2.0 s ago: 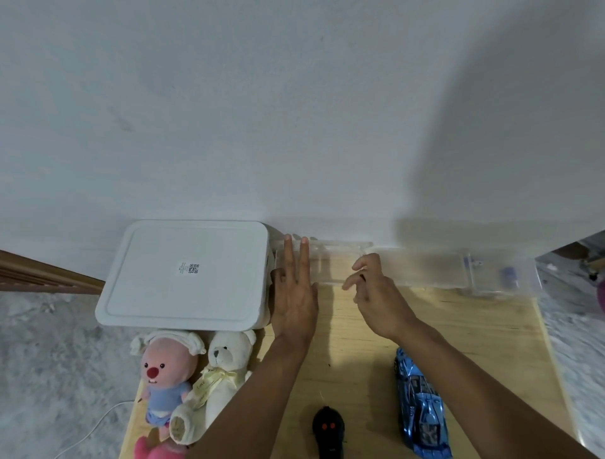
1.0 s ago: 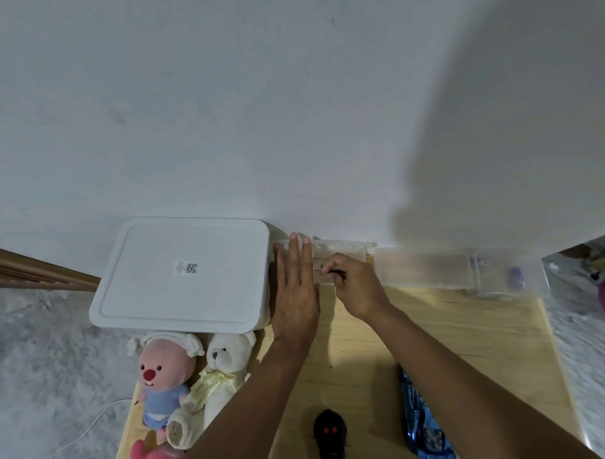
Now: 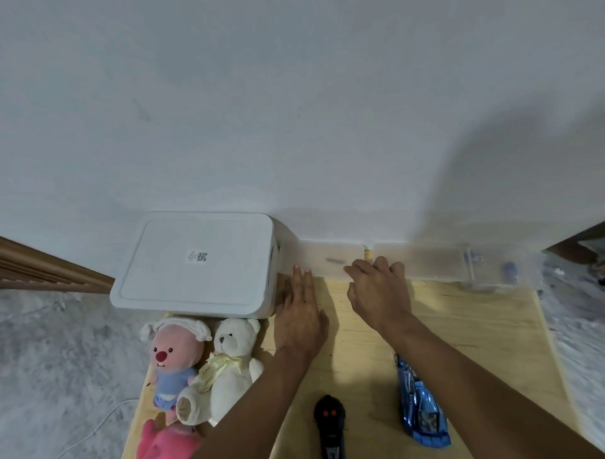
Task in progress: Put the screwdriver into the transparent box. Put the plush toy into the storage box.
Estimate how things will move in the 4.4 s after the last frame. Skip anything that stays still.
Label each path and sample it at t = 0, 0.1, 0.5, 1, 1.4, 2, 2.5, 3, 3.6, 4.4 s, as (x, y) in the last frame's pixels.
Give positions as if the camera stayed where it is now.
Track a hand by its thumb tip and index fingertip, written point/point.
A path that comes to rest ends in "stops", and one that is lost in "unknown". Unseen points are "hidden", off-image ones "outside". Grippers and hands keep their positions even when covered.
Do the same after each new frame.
white storage box lid: (199, 262) (199, 262) (199, 262) (199, 262) (202, 258) (210, 255) (264, 256) (521, 395) (516, 415) (520, 385)
left hand: (323, 308)/(303, 270) (318, 299)/(307, 260) (231, 219)/(230, 195) (184, 292)/(170, 243) (188, 291)/(176, 244) (184, 291)/(175, 247) (218, 309)/(214, 248) (528, 452)/(531, 380) (496, 405)/(501, 372) (184, 373)/(179, 330)
right hand: (355, 285)/(352, 273) (353, 284)/(350, 262) (328, 254)/(322, 224) (205, 278)/(231, 240) (207, 278)/(232, 248) (203, 279)/(228, 246) (235, 307)/(268, 262) outside/(590, 456) (520, 453)/(539, 432) (205, 389)/(238, 332)

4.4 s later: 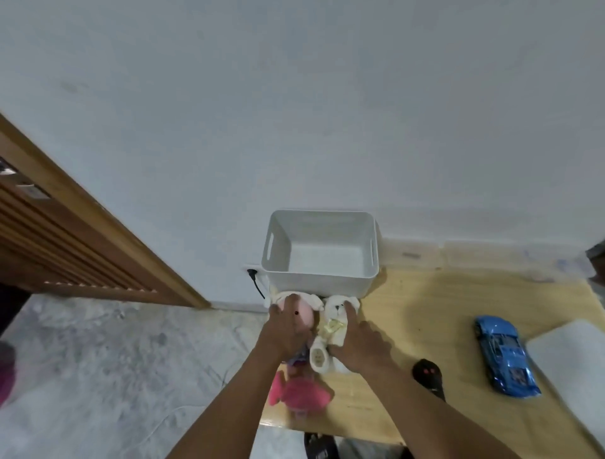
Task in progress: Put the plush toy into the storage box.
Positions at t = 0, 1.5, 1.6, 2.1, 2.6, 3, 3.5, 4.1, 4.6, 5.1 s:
white storage box lid: (579, 373) (579, 373) (579, 373) (579, 373) (579, 373) (579, 373) (579, 373) (579, 373) (579, 398) (569, 397)
pink plush with blue shirt: (299, 326) (300, 250) stops
white teddy bear: (334, 329) (328, 258) (327, 258) (333, 253) (333, 253) (333, 253) (333, 253) (333, 253) (333, 253) hidden
bright pink plush toy: (302, 393) (302, 393) (302, 393) (302, 393) (317, 372) (317, 243) (303, 261) (305, 267) stops
black remote control: (429, 380) (429, 380) (429, 380) (429, 380) (439, 361) (371, 254) (336, 264) (367, 267) stops
left hand: (307, 331)/(296, 301) (304, 251)/(301, 245) (306, 251)/(302, 244) (335, 380)/(332, 357) (331, 384)/(331, 365) (326, 252)/(323, 228) (305, 264)/(306, 249) (418, 244)/(420, 235) (598, 378)/(599, 342) (599, 386)/(600, 359)
right hand: (327, 344)/(347, 302) (339, 258)/(337, 256) (335, 250)/(332, 249) (406, 365)/(419, 339) (424, 366)/(443, 344) (370, 268)/(363, 239) (344, 264)/(339, 254) (484, 265)/(481, 257) outside outside

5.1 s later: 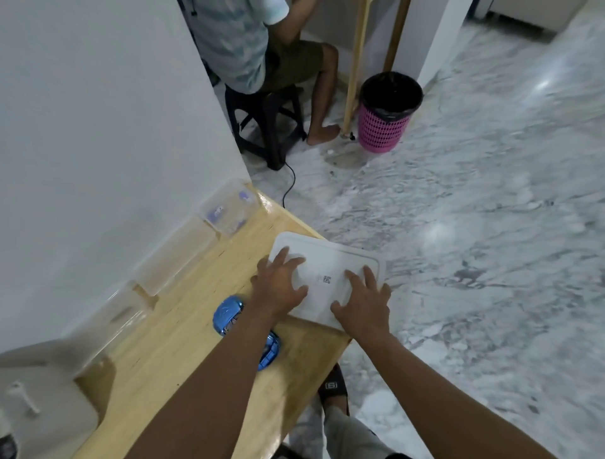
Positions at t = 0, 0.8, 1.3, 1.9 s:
white storage box lid: (326, 280) (52, 359) outside (11, 417)
left hand: (309, 287)/(302, 258) outside outside outside
right hand: (333, 303)/(349, 272) outside outside outside

